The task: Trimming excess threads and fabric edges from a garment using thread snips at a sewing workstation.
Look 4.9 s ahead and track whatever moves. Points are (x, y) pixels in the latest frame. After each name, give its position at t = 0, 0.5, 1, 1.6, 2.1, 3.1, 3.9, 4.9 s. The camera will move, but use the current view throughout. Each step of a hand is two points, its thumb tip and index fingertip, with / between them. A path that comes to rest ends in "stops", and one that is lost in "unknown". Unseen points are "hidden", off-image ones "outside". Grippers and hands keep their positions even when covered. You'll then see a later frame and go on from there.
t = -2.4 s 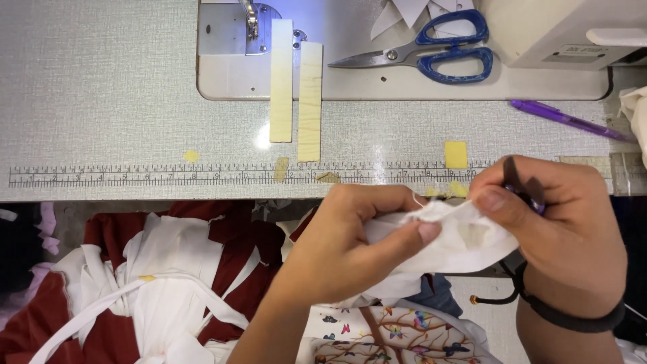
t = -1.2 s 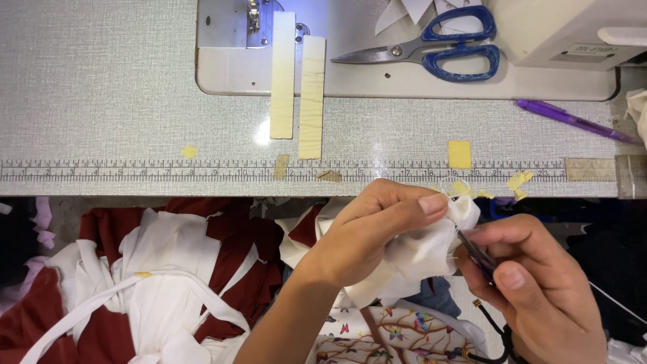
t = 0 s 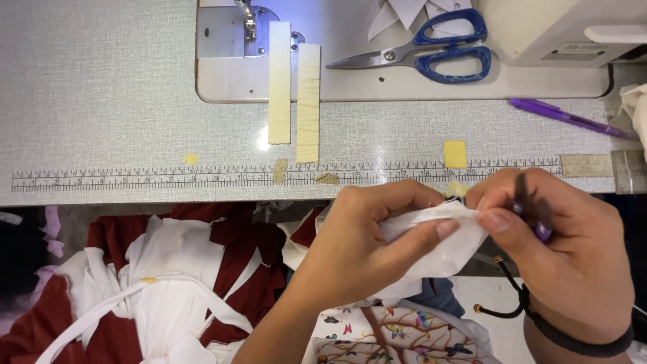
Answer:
white garment: (437, 253) (446, 248) (456, 260) (443, 253) (438, 242) (438, 246) (456, 253) (457, 249)
purple thread snips: (532, 210) (530, 202) (538, 207) (544, 231) (506, 256) (482, 241) (535, 213) (544, 195)
left hand: (452, 230)/(448, 227) (435, 218)/(443, 215) (453, 235)/(449, 231) (442, 211)/(438, 213) (441, 199)/(441, 215) (446, 208)/(445, 225) (461, 230)/(454, 221) (451, 230)/(457, 216)
right hand: (483, 206)/(485, 221) (480, 196)/(486, 212) (494, 213)/(480, 221) (491, 206)/(487, 212) (514, 261)/(471, 238) (496, 236)/(478, 267) (484, 210)/(479, 219) (487, 201)/(479, 202)

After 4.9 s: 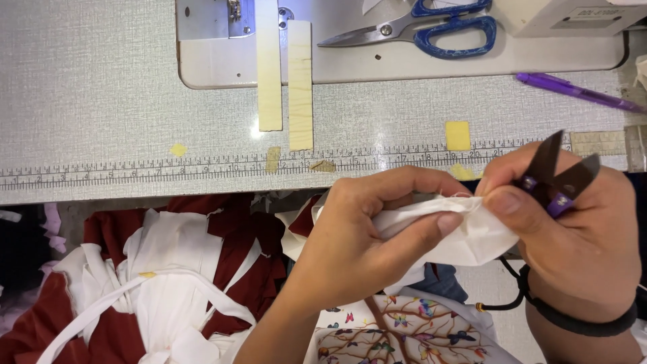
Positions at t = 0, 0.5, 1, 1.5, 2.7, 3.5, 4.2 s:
white garment: (460, 241) (454, 270) (471, 225) (490, 200) (487, 187) stops
purple thread snips: (554, 180) (527, 159) (565, 166) (513, 313) (499, 290) (500, 282) (513, 281)
left hand: (453, 221)/(460, 205) (465, 253)/(485, 236) (476, 234)/(470, 219) (483, 235)/(490, 232) (474, 216)/(460, 220) (469, 215)/(461, 213) (474, 226)/(465, 225)
right hand: (492, 188)/(483, 189) (475, 175)/(468, 176) (593, 147)/(532, 157) (556, 318)/(473, 303) (541, 295)/(458, 251) (521, 285)/(465, 267) (541, 281)/(477, 269)

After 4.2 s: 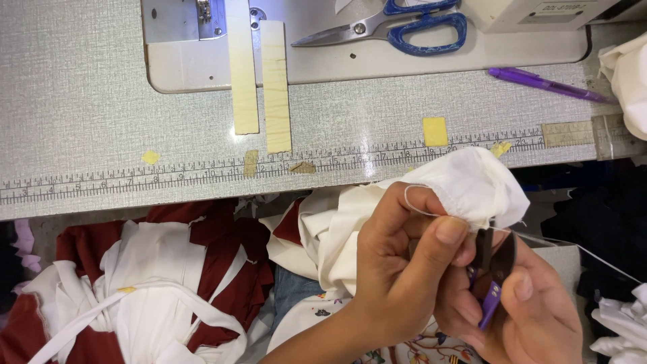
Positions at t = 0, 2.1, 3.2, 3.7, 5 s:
white garment: (465, 184) (445, 180) (442, 179) (451, 188) (368, 247)
purple thread snips: (490, 275) (490, 308) (488, 274) (578, 242) (392, 183)
left hand: (450, 223)/(442, 221) (458, 207)/(449, 201) (471, 214)/(453, 228) (449, 215)/(441, 188) (296, 167)/(339, 170)
right hand: (516, 273)/(456, 265) (539, 318)/(463, 291) (507, 256)/(468, 278) (529, 252)/(511, 210) (391, 201)/(352, 202)

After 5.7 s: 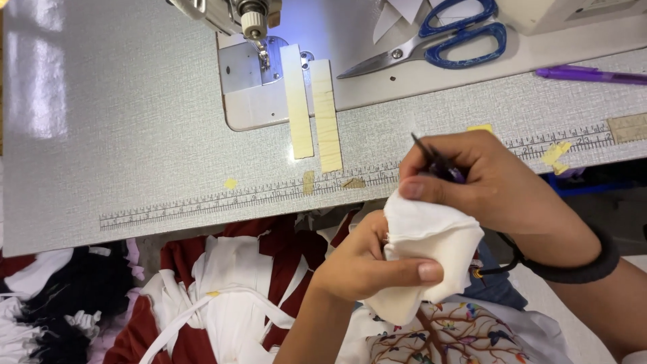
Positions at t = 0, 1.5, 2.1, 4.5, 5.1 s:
white garment: (425, 248) (360, 307) (358, 314) (474, 185) (459, 237)
purple thread snips: (440, 165) (377, 228) (424, 239) (566, 35) hidden
left hand: (436, 269)/(448, 244) (308, 269)/(318, 288) (294, 285)/(301, 296) (429, 307)/(459, 297) (397, 275)/(394, 267)
right hand: (398, 190)/(403, 199) (388, 232)/(377, 257) (410, 268)/(409, 274) outside unknown

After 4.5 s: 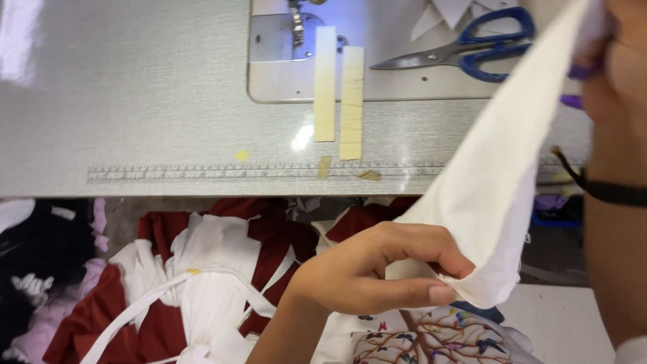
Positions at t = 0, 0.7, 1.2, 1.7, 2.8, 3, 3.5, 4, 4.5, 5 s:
white garment: (490, 187) (489, 224) (450, 245) (434, 266) (436, 271) (439, 268) (445, 260) (442, 236) (440, 233) (471, 245)
purple thread snips: (586, 66) hidden hidden (556, 233) (522, 256) (530, 258) (507, 327) (488, 301) (495, 295) (527, 289)
left hand: (448, 289)/(478, 284) (420, 255)/(418, 246) (358, 173)/(372, 160) (429, 240)/(432, 201) (431, 244)/(426, 207) (428, 247)/(427, 211) (424, 250)/(433, 221) (429, 251)/(428, 212) (425, 247)/(440, 210) (446, 255)/(476, 220)

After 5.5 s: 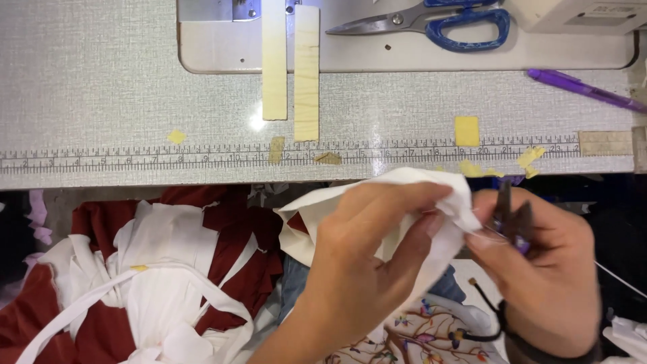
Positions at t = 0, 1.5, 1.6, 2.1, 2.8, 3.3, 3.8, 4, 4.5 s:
white garment: (440, 217) (313, 176) (317, 157) (300, 176) (304, 152) (289, 153) (296, 151) stops
purple thread snips: (514, 222) (343, 76) (346, 73) (345, 106) (351, 92) (384, 82) (367, 165) (363, 163) (373, 160)
left hand: (437, 226)/(448, 198) (229, 105)/(224, 91) (236, 131)/(249, 135) (276, 129)/(284, 134) (267, 124)/(270, 128) (276, 120)/(282, 121) (289, 119)/(293, 119) stops
right hand: (469, 232)/(473, 224) (314, 111)/(320, 117) (314, 107)/(321, 112) (309, 117)/(317, 120) (316, 102)/(333, 114) (363, 88)/(362, 79) (369, 156)/(364, 128) (368, 153)/(359, 126) (371, 155)/(375, 127)

